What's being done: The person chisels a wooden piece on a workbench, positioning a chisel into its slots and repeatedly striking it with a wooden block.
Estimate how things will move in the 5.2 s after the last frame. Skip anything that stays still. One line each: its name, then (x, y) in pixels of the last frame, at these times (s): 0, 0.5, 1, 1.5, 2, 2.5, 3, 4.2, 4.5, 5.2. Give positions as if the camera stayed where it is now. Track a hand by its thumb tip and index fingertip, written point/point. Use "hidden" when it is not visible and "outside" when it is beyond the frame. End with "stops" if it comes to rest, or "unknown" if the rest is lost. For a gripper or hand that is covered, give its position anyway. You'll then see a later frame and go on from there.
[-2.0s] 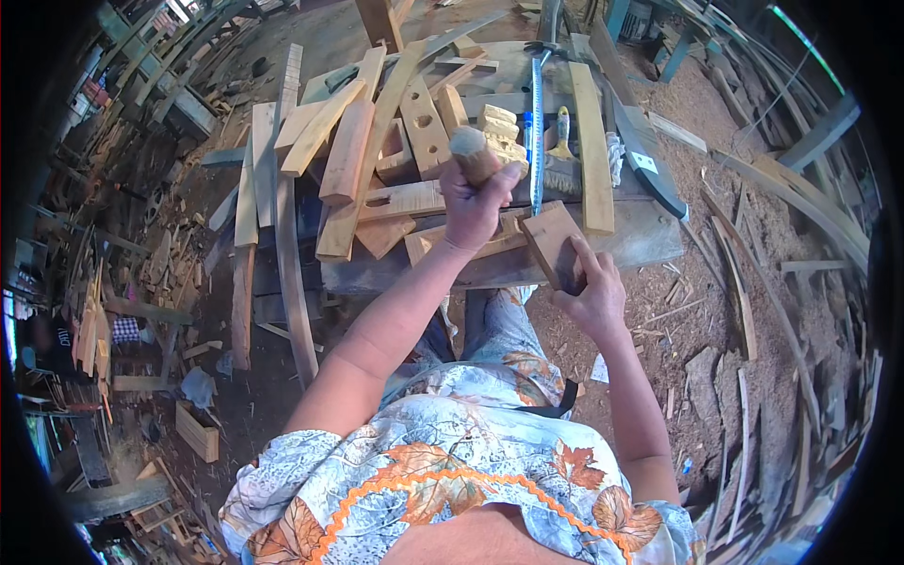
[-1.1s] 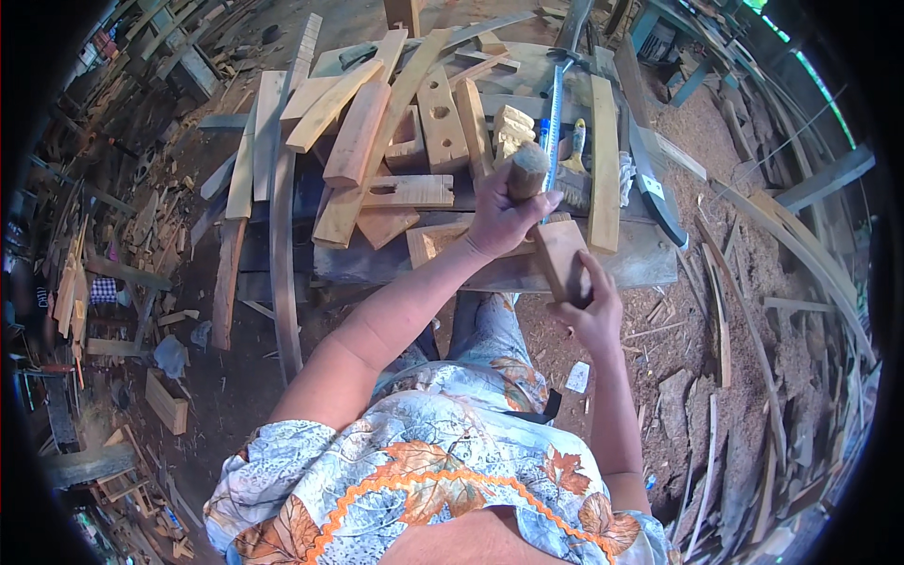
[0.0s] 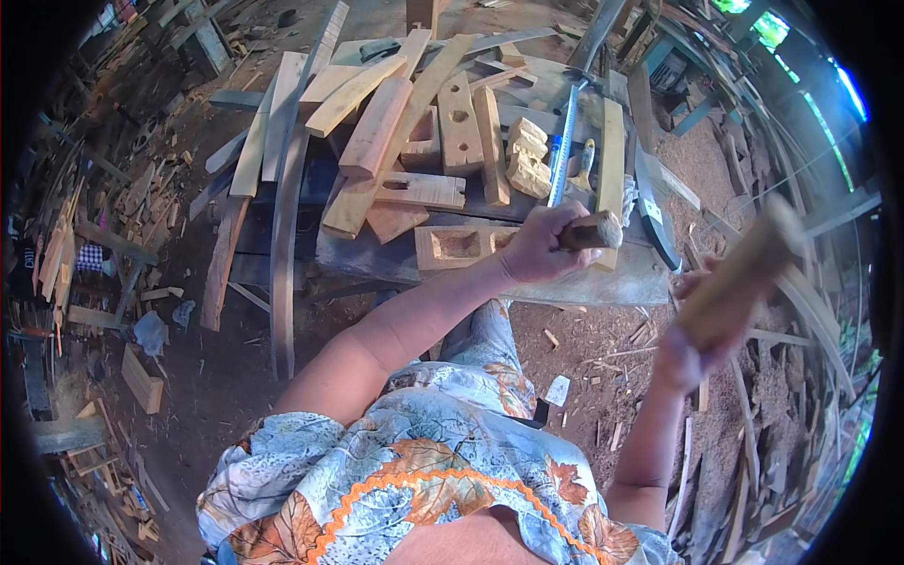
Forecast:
wooden-handled chisel: (583, 233) (595, 271) (599, 276) (500, 168) (545, 191) (576, 221) (587, 236) (563, 206) (569, 215) (507, 169)
rectangular brown wooden block: (737, 280) (651, 281) (686, 305) (659, 305) (660, 291) (676, 199) (653, 229) (715, 222) (693, 201) (647, 261)
left hand: (592, 255)/(589, 234) (595, 290)/(594, 261) (598, 292)/(598, 261) (540, 179)/(524, 180) (570, 209)/(558, 193) (588, 239)/(586, 215) (593, 256)/(586, 231) (579, 229)/(571, 209) (586, 236)/(577, 220) (543, 183)/(522, 181)
right hand: (651, 323)/(730, 250) (631, 338)/(675, 275) (642, 352)/(709, 294) (618, 359)/(680, 299) (627, 350)/(689, 282) (645, 282)/(708, 188) (620, 296)/(671, 217) (634, 287)/(711, 194) (645, 298)/(701, 181) (623, 327)/(666, 252)

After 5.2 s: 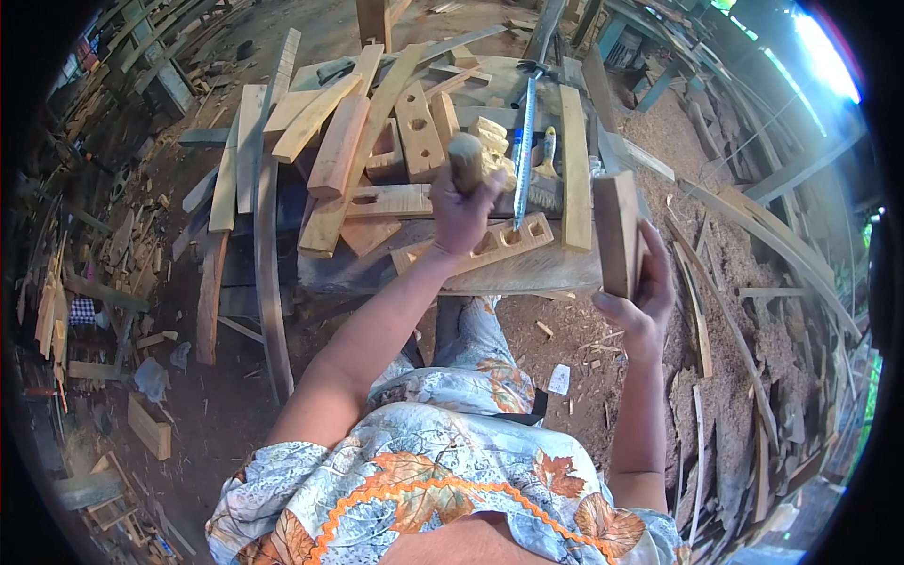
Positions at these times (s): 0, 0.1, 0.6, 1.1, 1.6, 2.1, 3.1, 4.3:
wooden-handled chisel: (468, 168) (454, 161) (507, 175) (527, 188) (524, 208) (442, 188) (531, 211) (489, 170)
rectangular brown wooden block: (617, 234) (634, 244) (626, 240) (601, 165) (575, 189) (539, 253) (629, 205) (607, 238)
left hand: (504, 176)/(484, 177) (488, 165)/(477, 176) (534, 199)/(522, 193) (546, 214)/(544, 192) (549, 222)/(548, 203) (478, 179)/(465, 190) (548, 239)/(546, 215) (520, 185)/(506, 184)
right hand: (603, 302)/(636, 223) (614, 306)/(651, 232) (607, 309)/(647, 228) (598, 253)/(633, 137) (578, 271)/(601, 176) (533, 302)/(560, 247) (594, 279)/(660, 190) (597, 293)/(620, 233)

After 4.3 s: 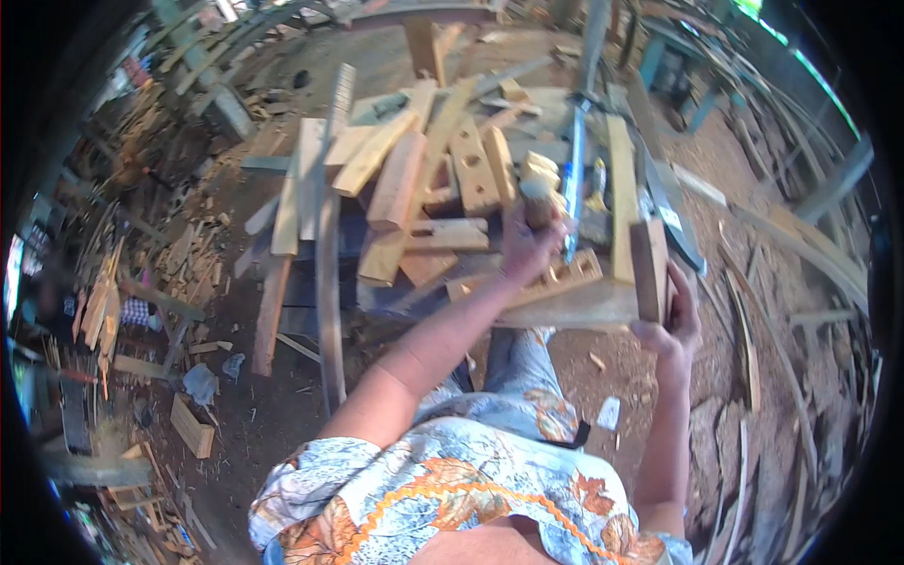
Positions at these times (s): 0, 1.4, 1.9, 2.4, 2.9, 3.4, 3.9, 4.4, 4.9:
wooden-handled chisel: (538, 206) (572, 242) (568, 249) (484, 217) (514, 221) (519, 225) (530, 221) (555, 233) (565, 243)
rectangular brown wooden block: (650, 271) (613, 178) (610, 219) (585, 279) (585, 280) (586, 280) (595, 269) (609, 193) (604, 222)
left hand: (568, 220)/(555, 220) (598, 259)/(591, 250) (596, 260)/(591, 254) (518, 207)/(508, 212) (550, 217)/(540, 227) (555, 218)/(543, 234) (560, 219)/(544, 227) (584, 240)/(567, 229) (592, 242)/(582, 227)
right hand: (638, 326)/(664, 266) (642, 277)/(652, 152) (622, 302)/(642, 202) (581, 325)/(610, 272) (577, 327)/(610, 274) (578, 328)/(609, 274) (590, 307)/(616, 260) (622, 285)/(641, 167) (616, 299)/(633, 199)

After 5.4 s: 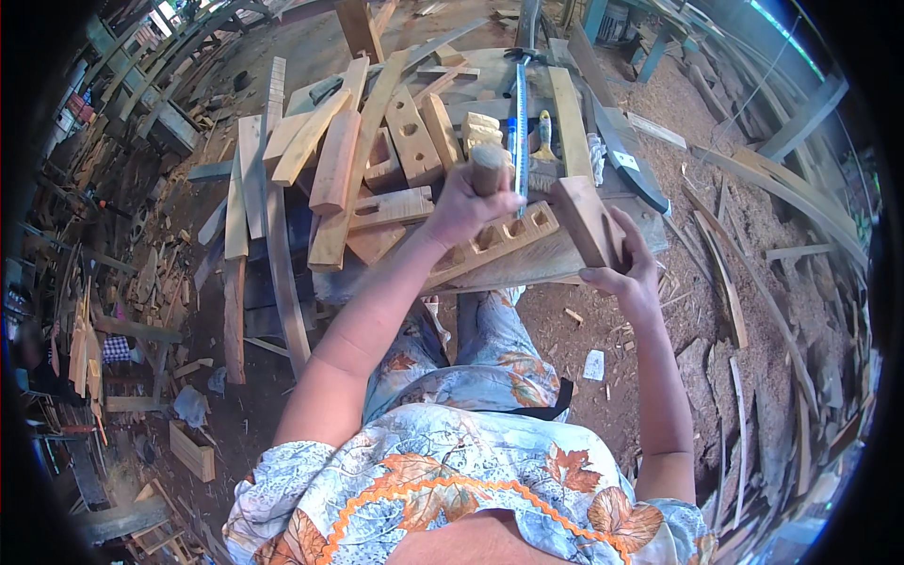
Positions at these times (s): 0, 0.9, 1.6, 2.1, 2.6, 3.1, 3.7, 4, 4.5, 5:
wooden-handled chisel: (486, 175) (498, 179) (534, 204) (465, 184) (458, 182) (471, 185) (479, 187) (522, 188) (529, 202) (474, 183)
rectangular brown wooden block: (589, 226) (602, 187) (576, 191) (576, 218) (554, 243) (561, 230) (579, 196) (598, 126) (581, 175) (618, 199)
left hand: (520, 200)/(501, 201) (528, 200)/(518, 196) (558, 217)/(561, 197) (499, 186)/(492, 190) (497, 175)/(483, 176) (513, 180)/(498, 194) (517, 181)/(503, 194) (548, 193)/(532, 190) (554, 210)/(542, 195) (515, 186)/(501, 187)
right hand: (589, 275)/(613, 210) (608, 253)/(638, 165) (592, 262)/(617, 147) (572, 272)/(595, 209) (551, 286)/(571, 236) (557, 279)/(579, 225) (579, 257)/(603, 179) (599, 242)/(629, 104) (601, 261)/(615, 141) (616, 272)/(632, 188)

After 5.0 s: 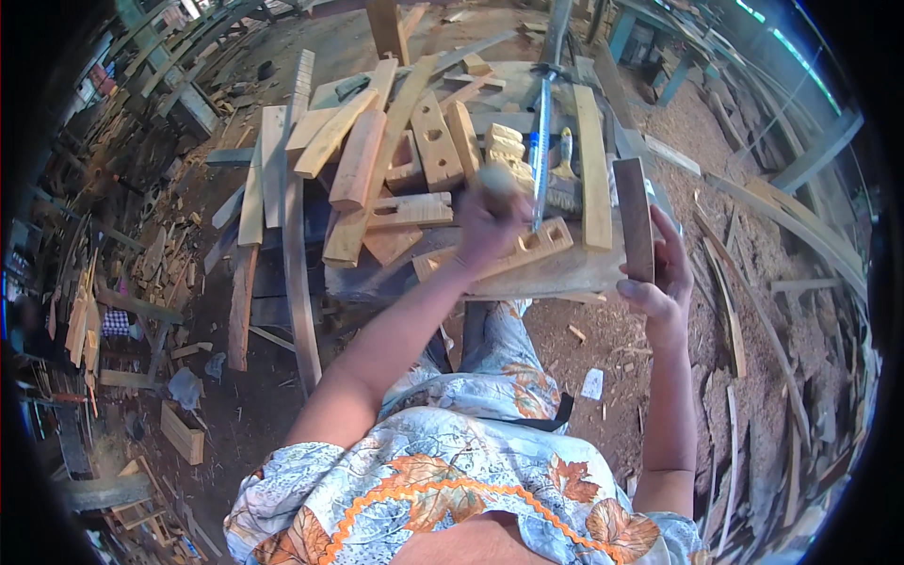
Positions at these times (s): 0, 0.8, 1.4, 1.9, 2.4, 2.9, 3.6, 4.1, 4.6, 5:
wooden-handled chisel: (496, 194) (509, 194) (532, 215) (527, 219) (453, 183) (496, 189) (539, 212) (502, 169) (510, 180) (529, 185)
rectangular brown wooden block: (634, 220) (628, 230) (617, 160) (588, 218) (621, 253) (611, 229) (593, 188) (651, 228) (647, 255) (664, 171)
left hand: (535, 200)/(522, 200) (543, 212)/(533, 208) (552, 231)/(553, 217) (550, 233)/(550, 219) (493, 176)/(481, 173) (528, 200)/(512, 193) (563, 222)/(553, 200) (532, 185)/(523, 167) (536, 195)/(522, 171) (548, 205)/(538, 179)
right hand: (628, 292)/(648, 211) (620, 302)/(657, 211) (593, 274)/(646, 158) (580, 298)/(617, 207) (607, 318)/(640, 241) unknown

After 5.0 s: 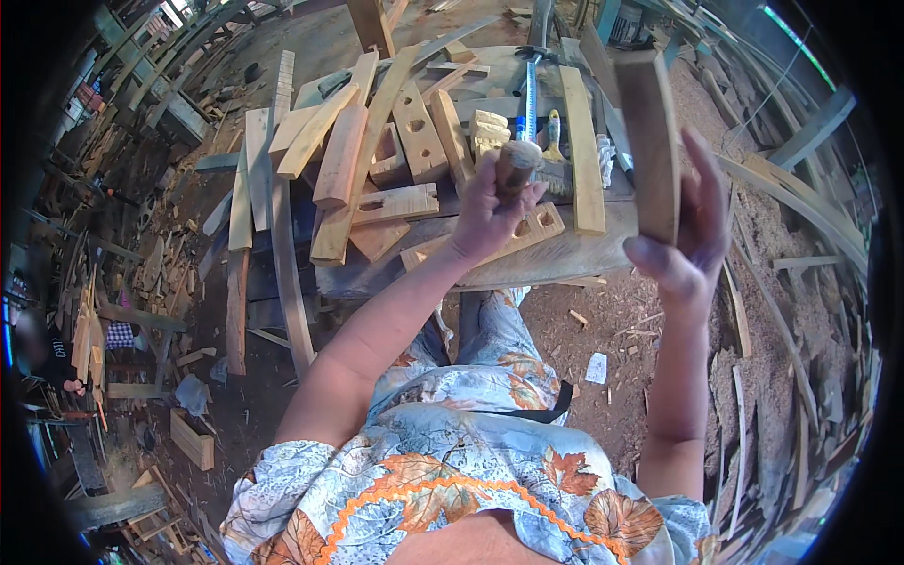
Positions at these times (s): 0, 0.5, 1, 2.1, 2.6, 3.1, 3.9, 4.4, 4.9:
wooden-handled chisel: (513, 171) (535, 171) (514, 168) (471, 255) (475, 258) (477, 259) (479, 256) (478, 255) (489, 242)
rectangular brown wooden block: (651, 148) (624, 106) (568, 153) (618, 184) (618, 187) (615, 186) (588, 169) stops
left hand: (534, 191)/(522, 164) (546, 192)/(538, 170) (533, 182)/(519, 159) (465, 280)/(456, 238) (465, 280)/(456, 240) (471, 280)/(459, 237) (471, 278)/(460, 239) (470, 274)/(459, 244) (479, 244)/(470, 220)
right hand: (635, 250)/(676, 137) (605, 212)/(633, 85) (584, 219)/(600, 133) (597, 211)/(639, 188) (599, 212)/(640, 191) (615, 207)/(632, 197) unknown

